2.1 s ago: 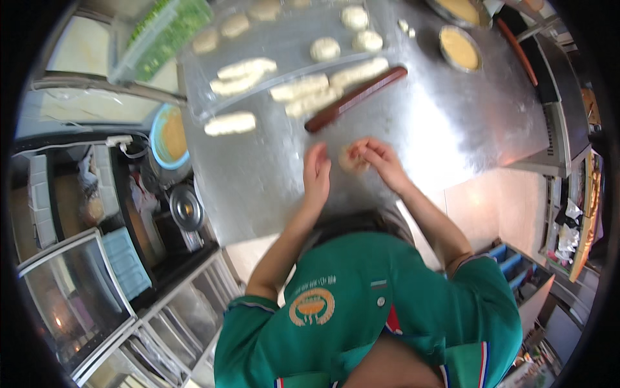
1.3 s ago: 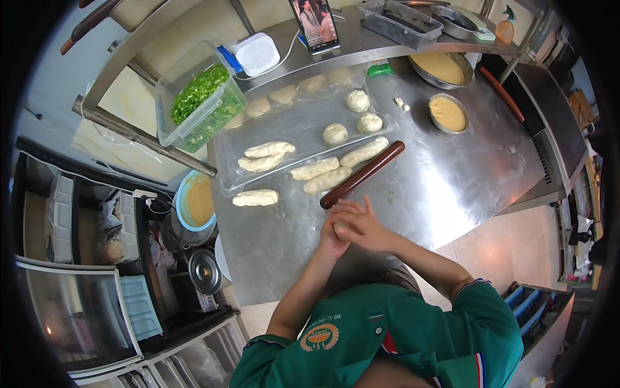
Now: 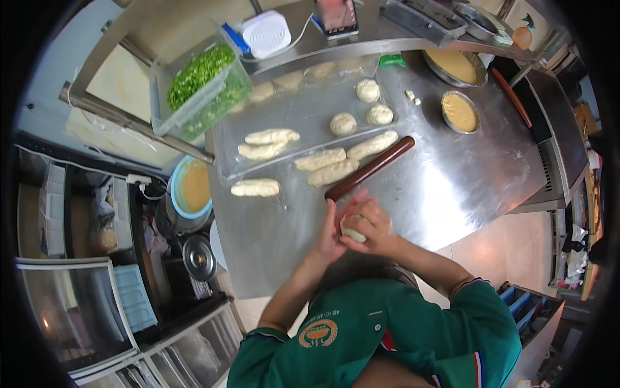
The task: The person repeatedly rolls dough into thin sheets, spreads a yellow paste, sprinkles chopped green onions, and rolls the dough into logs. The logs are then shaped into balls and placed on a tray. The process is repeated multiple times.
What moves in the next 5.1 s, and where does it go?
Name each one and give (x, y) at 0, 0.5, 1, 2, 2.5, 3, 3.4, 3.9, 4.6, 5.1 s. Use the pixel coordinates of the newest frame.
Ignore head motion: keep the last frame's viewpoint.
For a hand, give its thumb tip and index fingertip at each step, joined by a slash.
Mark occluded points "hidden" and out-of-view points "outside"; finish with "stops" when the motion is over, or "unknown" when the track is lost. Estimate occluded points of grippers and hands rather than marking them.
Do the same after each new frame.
round stuffed dough ball: (353, 230) (356, 232) (322, 94) (329, 100) stops
small clump of dough scraps: (413, 97) (413, 97) (413, 97) (413, 97) (413, 97) (413, 97) (413, 97) (404, 97) (377, 161) (338, 167)
left hand: (327, 201)/(359, 194) (321, 169)/(313, 155) (331, 215)/(322, 194) (367, 283)/(376, 286) (371, 270)/(378, 266) (197, 67)/(182, 69) (188, 81)/(167, 64) (335, 170)/(332, 152) (378, 160)/(387, 149) (335, 176)/(339, 164)
right hand: (340, 243)/(345, 225) (350, 242)/(348, 226) (319, 107)/(321, 94) (378, 193)/(377, 195) (377, 271)/(372, 272) (403, 199)/(401, 196) (423, 143)/(424, 139) (403, 103)/(404, 95) (392, 166)/(390, 153) (363, 157)/(362, 155)

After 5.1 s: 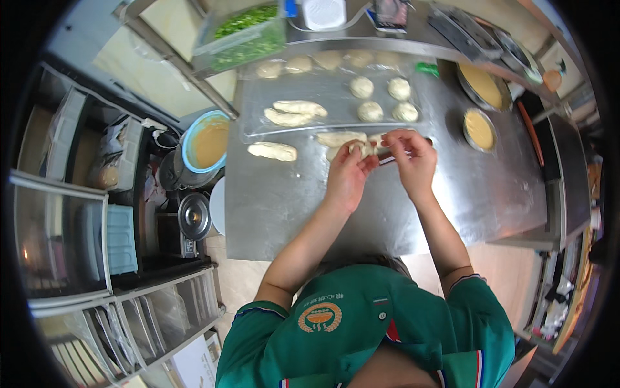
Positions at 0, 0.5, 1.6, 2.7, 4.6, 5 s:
small clump of dough scraps: (358, 147) hidden (448, 119) stops
dark red-brown rolling pin: (388, 155) (388, 155) (388, 161) (408, 149) stops
long piece of pale dough: (380, 139) (380, 139) (380, 139) (354, 215) (388, 208) (382, 211)
left hand: (357, 150)/(363, 140) (310, 157)/(321, 148) (363, 190)/(359, 171) (373, 221)/(371, 195) (373, 231)/(374, 205) (353, 193)/(350, 177)
right hand: (389, 134)/(388, 132) (287, 65)/(278, 45) (391, 173)/(394, 154) (470, 148)/(469, 141) (400, 223)/(404, 196) (415, 190)/(423, 170)

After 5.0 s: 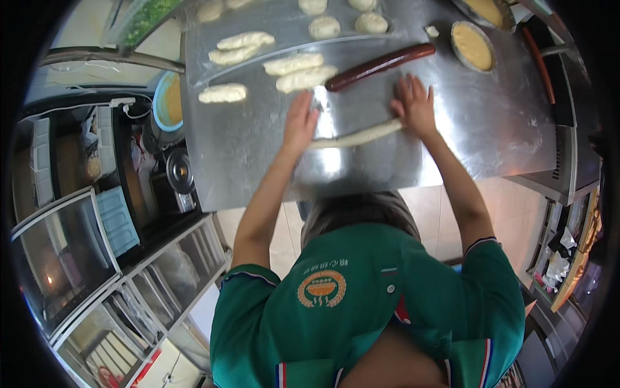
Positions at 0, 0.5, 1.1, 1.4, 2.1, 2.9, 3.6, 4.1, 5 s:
long piece of pale dough: (356, 138) (371, 132) (370, 133) (369, 134) (362, 136) (361, 123) (352, 137) (361, 134) (364, 134)
left hand: (316, 121)/(310, 104) (329, 148)/(327, 135) (258, 183)/(251, 180) (270, 167)/(270, 166) outside (331, 138)/(319, 116) (293, 158)/(275, 130) (363, 167)/(351, 127) unknown
right hand: (394, 113)/(402, 89) (346, 142)/(346, 138) (342, 136)/(342, 134) (327, 148)/(327, 146) (404, 129)/(402, 125) (396, 119)/(402, 92) (417, 130)/(413, 121) (436, 129)/(434, 122) (448, 129)/(449, 123)

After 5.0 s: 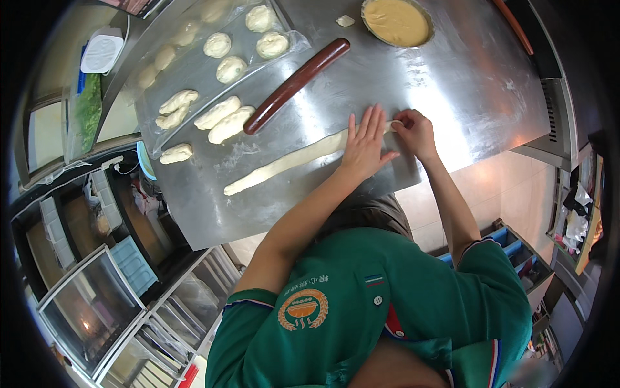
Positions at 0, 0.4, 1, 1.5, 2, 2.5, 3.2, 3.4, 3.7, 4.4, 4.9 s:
dark red-brown rolling pin: (295, 82) (295, 82) (295, 82) (295, 82) (295, 82) (295, 82) (303, 97) (312, 170) (288, 193) (259, 162) (255, 152)
long piece of pale dough: (312, 152) (299, 157) (309, 152) (312, 151) (317, 149) (315, 148) (315, 148) (315, 148) (315, 148) (305, 161) (301, 154)
right hand: (397, 125)/(398, 118) (381, 115)/(363, 118) (285, 150)/(275, 154) (251, 178)/(247, 178) (384, 140)/(383, 136) (403, 146)/(406, 147) (331, 93)/(319, 82) (340, 162)/(328, 152) (332, 184)/(316, 166) (271, 160)/(278, 121) (256, 130)/(259, 94)

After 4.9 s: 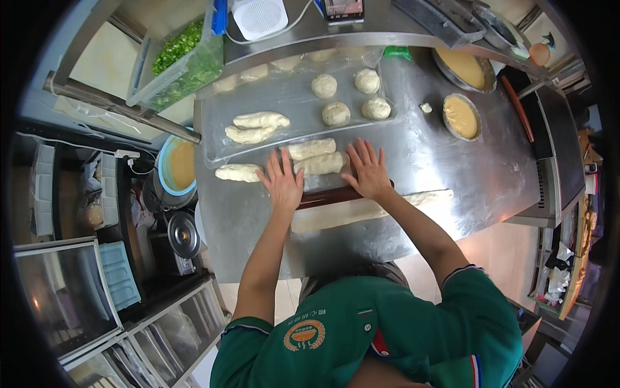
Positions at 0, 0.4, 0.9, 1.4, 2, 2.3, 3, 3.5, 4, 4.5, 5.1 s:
dark red-brown rolling pin: (337, 196) (338, 203) (335, 228) (341, 254) (409, 199) (408, 196) (415, 195) (424, 222) (397, 206) (374, 234) (347, 220)
long piece of pale dough: (364, 209) (358, 212) (354, 209) (360, 212) (375, 217) (378, 216) (377, 212) (383, 208) (378, 218) (374, 211) (372, 216)
left hand: (301, 171)/(285, 150) (310, 210)/(303, 186) (310, 226)/(290, 204) (309, 265)/(316, 252) (384, 209)/(381, 186) (379, 191)/(373, 169) (392, 183)/(381, 161) (394, 235)/(396, 213) (374, 214)/(364, 189) (345, 244)/(348, 224) (316, 204)/(300, 181)
right hand: (342, 176)/(353, 145) (345, 211)/(345, 185) (342, 216)/(352, 185) (370, 251)/(357, 237) (421, 203)/(429, 177) (421, 196)/(427, 170) (429, 179)/(432, 157) (436, 225)/(447, 198) (407, 216)/(405, 195) (377, 242)/(367, 224) (336, 229)/(328, 209)

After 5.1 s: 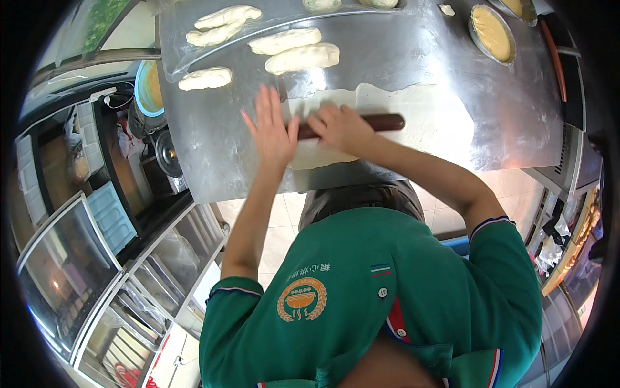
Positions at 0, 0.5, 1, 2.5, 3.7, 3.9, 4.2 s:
dark red-brown rolling pin: (335, 127) (323, 147) (373, 138) (433, 123) (403, 141) (405, 158) (417, 135)
long piece of pale dough: (368, 124) (363, 125) (369, 125) (394, 129) (373, 124) (381, 122) (384, 122)
left hand: (295, 107)/(273, 80) (288, 131)/(264, 105) (343, 147)/(330, 120) (412, 104)/(405, 64) (365, 141)/(356, 118) (370, 168)/(377, 144) (391, 146)/(400, 122)
right hand: (322, 137)/(312, 113) (308, 158)/(298, 139) (365, 158)/(365, 130) (432, 132)/(434, 109) (403, 132)/(418, 96) (409, 160)/(421, 125) (436, 145)/(437, 121)

